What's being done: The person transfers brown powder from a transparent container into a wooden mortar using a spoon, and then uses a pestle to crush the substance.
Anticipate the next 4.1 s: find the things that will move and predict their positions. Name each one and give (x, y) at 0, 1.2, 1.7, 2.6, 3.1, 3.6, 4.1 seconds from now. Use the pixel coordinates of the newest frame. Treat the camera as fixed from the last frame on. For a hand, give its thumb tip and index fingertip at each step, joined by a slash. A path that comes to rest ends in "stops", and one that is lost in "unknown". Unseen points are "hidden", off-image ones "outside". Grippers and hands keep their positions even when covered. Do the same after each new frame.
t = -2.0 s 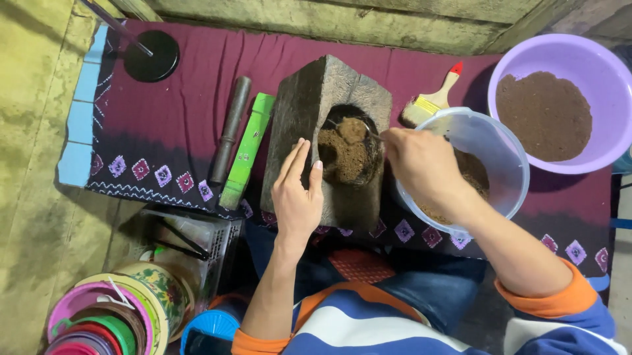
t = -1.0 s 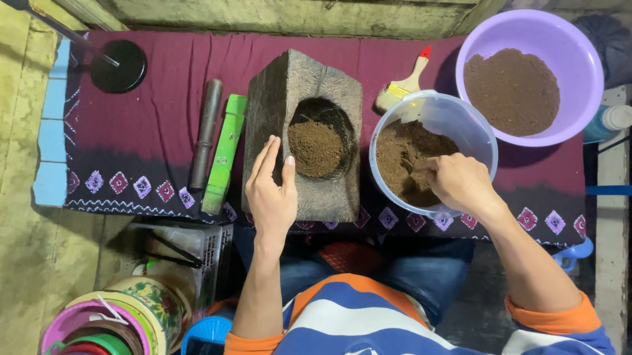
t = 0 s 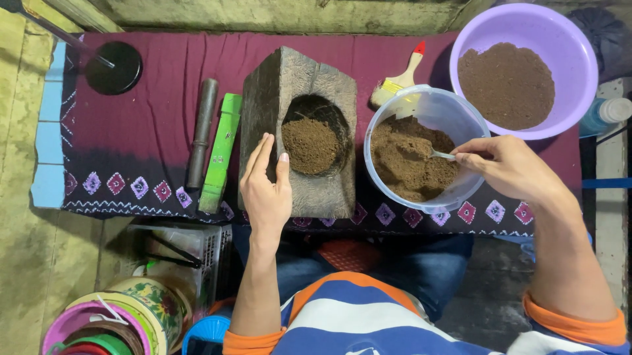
metal spoon: (442, 155) (358, 119) (404, 158) (410, 132) (408, 156) (422, 153) (432, 158)
right hand: (463, 157)/(451, 159) (396, 150)/(379, 131) (414, 169)/(414, 164) (428, 159)/(420, 144) (420, 171)/(411, 159) (431, 166)/(423, 155) (443, 166)/(441, 165)

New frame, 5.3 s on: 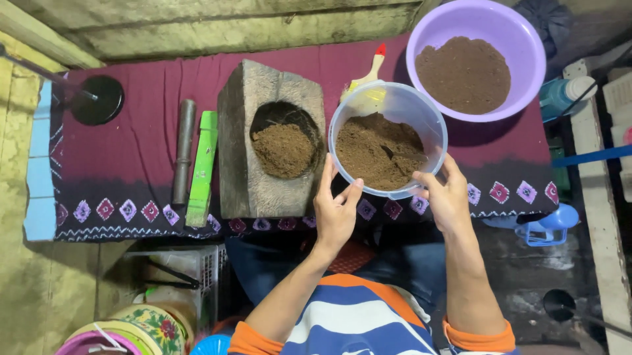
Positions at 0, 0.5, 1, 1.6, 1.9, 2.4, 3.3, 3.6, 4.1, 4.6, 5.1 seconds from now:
transparent plastic container: (387, 139) (464, 158) (489, 162) stops
wooden block mortar: (275, 141) (275, 141) (275, 141) (275, 141) (279, 144) (272, 142) (314, 160) (318, 165) (317, 155) (310, 147) (309, 143)
left hand: (362, 182)/(330, 155) (428, 199)/(399, 158) (426, 193)/(425, 174) (269, 220)/(229, 207) (257, 232)/(230, 200) (221, 209)/(219, 193) (247, 165)/(247, 156) (254, 154)/(260, 149) (239, 122)/(261, 123) (251, 123)/(252, 112) (248, 132)/(238, 100)
right hand: (414, 171)/(432, 147) (484, 204)/(509, 181) (510, 201)/(567, 196) (330, 158)/(334, 146) (333, 94)/(331, 87) (312, 92)/(317, 84) (391, 136)/(406, 130) (404, 196)/(417, 183) (378, 197)/(404, 182) (365, 191)/(399, 179) (368, 188)/(402, 173)

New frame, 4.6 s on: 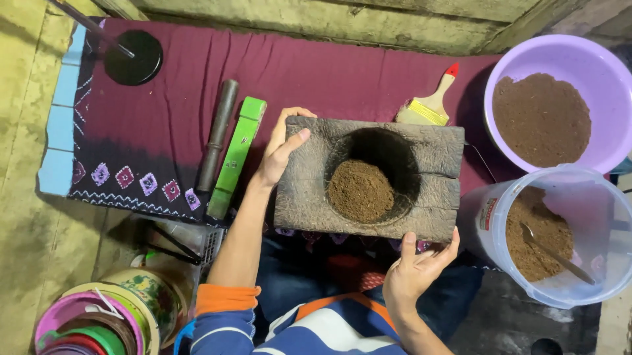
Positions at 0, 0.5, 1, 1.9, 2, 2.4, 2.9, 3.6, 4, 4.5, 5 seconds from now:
metal spoon: (555, 255) (555, 255) (555, 255) (555, 255) (555, 255) (555, 255) (555, 255) (555, 255) (516, 218) (527, 226) (527, 226)
transparent plastic container: (556, 235) (556, 235) (556, 235) (556, 235) (556, 235) (556, 235) (557, 232) (521, 200) (519, 200) (519, 200) (525, 203)
left hand: (307, 134)/(310, 119) (302, 143)/(296, 103) (279, 183)/(282, 140) (285, 173)/(288, 133) (275, 173)/(286, 149) (340, 242)/(330, 222) (352, 229)/(348, 217) (352, 234)/(346, 215) (363, 235)/(343, 214) stops
right hand: (414, 234)/(455, 230) (416, 229)/(456, 220) (478, 183)/(458, 141) (480, 193)/(466, 149) (480, 206)/(459, 171) (497, 282)/(490, 270) (545, 287)/(559, 268) (524, 254)/(551, 245) (516, 229)/(529, 214) (539, 242)/(556, 209) (546, 234)/(580, 211)

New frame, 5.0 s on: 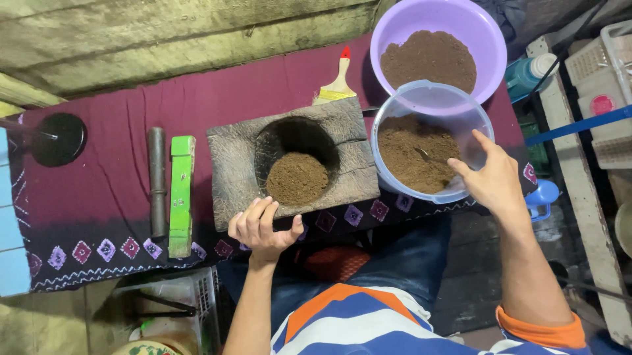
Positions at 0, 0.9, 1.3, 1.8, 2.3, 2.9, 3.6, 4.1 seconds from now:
metal spoon: (440, 162) (423, 145) (434, 135) stops
transparent plastic container: (432, 142) (464, 129) stops
dark cylindrical pestle: (157, 181) (157, 181) (157, 181) (144, 185) (169, 177) (177, 175) (218, 308) (304, 323)
left hand: (297, 216)/(274, 205) (299, 219)/(277, 206) (176, 258)/(202, 256) (146, 231)/(127, 233) (170, 219)/(154, 224) (163, 221)/(146, 224) outside/(200, 328) outside/(319, 334)
right hand: (453, 161)/(475, 131) (421, 129)/(419, 139) (405, 148)/(419, 122) (153, 247)/(152, 237) (148, 170)/(156, 155) (159, 168)/(169, 143) (235, 283)/(212, 271) (319, 323)/(321, 316)

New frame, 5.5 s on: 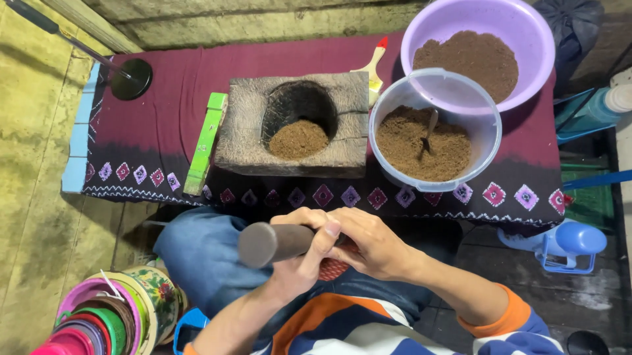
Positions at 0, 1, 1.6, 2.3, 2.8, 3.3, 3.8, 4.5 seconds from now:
metal spoon: (429, 133) (429, 133) (428, 129) (431, 117) (440, 128) (462, 119) (440, 85) (347, 89)
dark cylindrical pestle: (291, 242) (226, 137) (213, 89) (225, 100) (238, 105) (242, 111) stops
left hand: (335, 224)/(329, 240) (264, 125)/(265, 144) (244, 73)/(236, 104) (247, 83)/(247, 111) (263, 90)/(260, 115) (275, 97)/(261, 118) (280, 97)/(263, 118) (271, 86)/(257, 115)
right hand: (323, 252)/(322, 229) (291, 151)/(290, 122) (426, 122)/(424, 123) (435, 107)/(432, 113) (450, 113)/(445, 122) (486, 99)/(477, 110) (464, 60)/(456, 69) (359, 99)/(356, 94)

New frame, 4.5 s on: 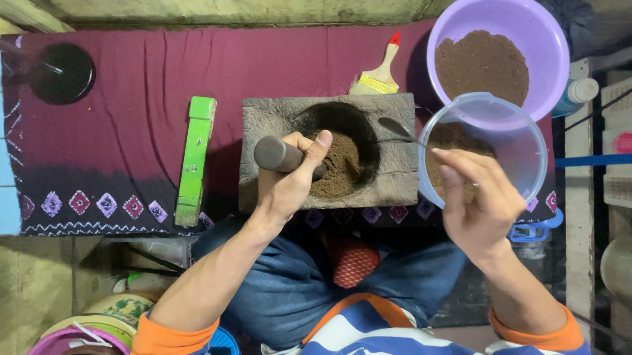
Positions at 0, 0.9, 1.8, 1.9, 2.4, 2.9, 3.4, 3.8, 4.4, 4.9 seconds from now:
metal spoon: (427, 145) (496, 153) (490, 175) (487, 173) (480, 172) (480, 171) (486, 171) (497, 167) (520, 144) (389, 136)
dark cylindrical pestle: (291, 160) (310, 147) (304, 145) (298, 148) (287, 145) (305, 151) (307, 160) (307, 158) (302, 155) (293, 166)
left hand: (327, 136)/(306, 167) (344, 128)/(329, 148) (327, 106)/(315, 140) (324, 105)/(306, 144) (291, 112)/(282, 138) (317, 120)/(310, 144) (329, 123)/(320, 158) (330, 131)/(315, 157) (327, 130)/(312, 157) (316, 135)/(307, 171)
right hand: (450, 164)/(443, 156) (514, 158)/(509, 153) (491, 164)/(483, 165) (489, 162)/(482, 164) (492, 161)/(483, 163) (495, 157)/(486, 163) (503, 155)/(494, 159) (522, 155)/(515, 158) (555, 127)/(541, 131) (416, 123)/(407, 124)

